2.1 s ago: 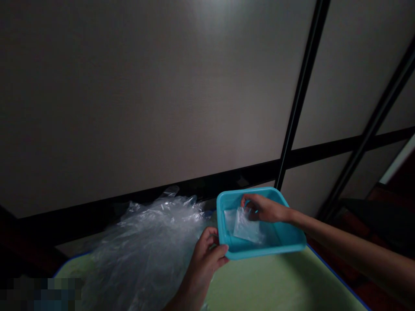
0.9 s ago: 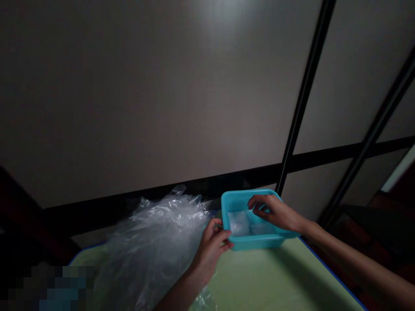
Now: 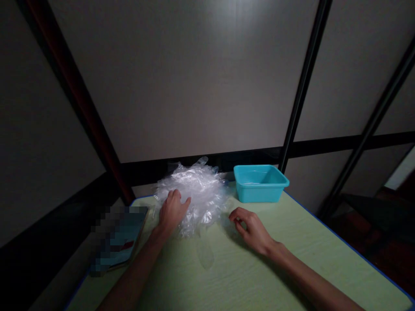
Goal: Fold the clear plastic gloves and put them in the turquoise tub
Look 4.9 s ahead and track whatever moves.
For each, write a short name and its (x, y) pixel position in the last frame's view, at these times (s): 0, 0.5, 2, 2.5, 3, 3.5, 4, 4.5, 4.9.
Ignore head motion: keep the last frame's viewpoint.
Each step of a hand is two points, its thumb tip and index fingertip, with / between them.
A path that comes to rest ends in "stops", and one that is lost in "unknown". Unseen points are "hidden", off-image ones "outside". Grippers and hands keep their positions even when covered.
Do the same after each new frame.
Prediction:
clear plastic glove: hidden hidden (237, 204) (251, 238) (269, 244) (276, 250) (268, 254) (267, 256) (272, 256)
left hand: (189, 198)/(186, 200) (178, 186)/(181, 189) (230, 201)/(232, 206) (235, 217)/(246, 228) (226, 214)/(262, 262) (253, 235)/(256, 239) (239, 239)/(246, 227) (248, 256)/(245, 230) (238, 240)/(240, 220)
right hand: (239, 223)/(231, 223) (238, 235)/(230, 237) (257, 208)/(249, 192) (259, 217)/(255, 200) (266, 214)/(265, 203) (273, 214)/(269, 210) (257, 230)/(252, 220) (247, 236)/(240, 213) (257, 225)/(252, 207)

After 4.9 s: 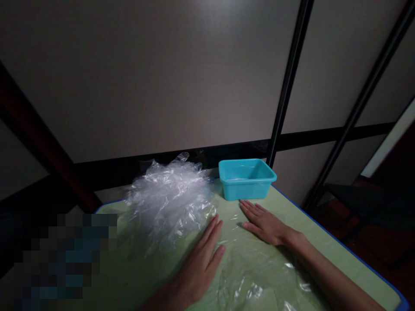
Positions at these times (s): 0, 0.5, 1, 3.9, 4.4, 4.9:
clear plastic glove: (258, 263) (258, 273) (255, 266) hidden (255, 273) hidden
left hand: (221, 247)/(223, 222) (217, 307)/(233, 282) (207, 299)/(221, 277) unknown
right hand: (242, 226)/(239, 205) (231, 244)/(226, 216) (235, 235)/(234, 211) unknown

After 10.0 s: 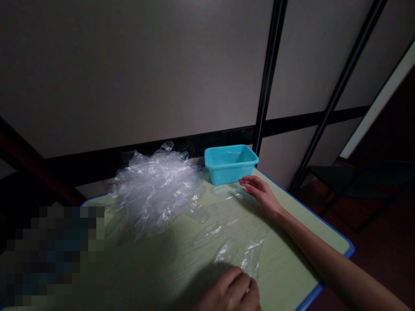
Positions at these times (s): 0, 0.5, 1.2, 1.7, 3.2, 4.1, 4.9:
right hand: (244, 185)/(243, 180) (253, 226)/(244, 234) (249, 232)/(246, 234) (257, 228)/(244, 224) (233, 220)/(227, 217) (238, 205)/(233, 207) (260, 192)/(254, 192)

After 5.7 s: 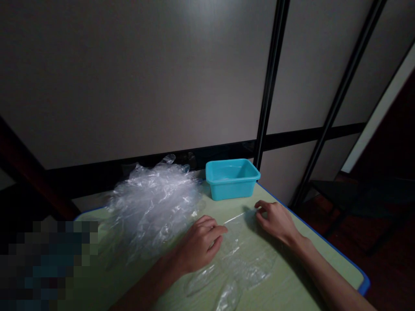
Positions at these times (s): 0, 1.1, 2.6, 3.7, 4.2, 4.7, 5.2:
clear plastic glove: (239, 255) (250, 264) (245, 269) (244, 266) stops
left hand: (222, 236)/(229, 235) (229, 252)/(234, 222) (224, 234)/(225, 211) (213, 211)/(234, 232) (216, 202)/(215, 198) (222, 204)/(221, 200) (224, 206)/(223, 202)
right hand: (260, 213)/(255, 210) (256, 217)/(245, 209) (246, 218)/(239, 202) (261, 236)/(269, 249) (253, 206)/(253, 208) (246, 203)/(247, 205) (246, 203)/(250, 198)

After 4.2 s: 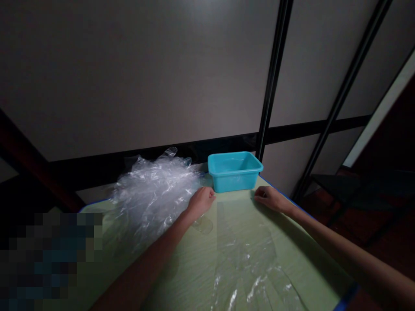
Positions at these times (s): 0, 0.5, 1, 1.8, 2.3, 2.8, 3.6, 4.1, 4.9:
clear plastic glove: (246, 254) (245, 252) (246, 252) (245, 237) (250, 242) (240, 234) (245, 251) (241, 253) (242, 266)
left hand: (218, 195)/(217, 191) (223, 197)/(222, 193) (225, 199)/(224, 195) (223, 194)/(226, 196) (227, 214)/(231, 219) (229, 204)/(232, 207) (224, 223)/(228, 231) (210, 236)/(222, 223) (191, 237)/(217, 226)
right hand: (255, 198)/(254, 200) (247, 195)/(249, 198) (248, 195)/(252, 190) (259, 187)/(258, 179) (283, 212)/(281, 202) (259, 247)/(249, 245) (282, 244)/(276, 246) (283, 245)/(277, 248) (290, 281)/(277, 278)

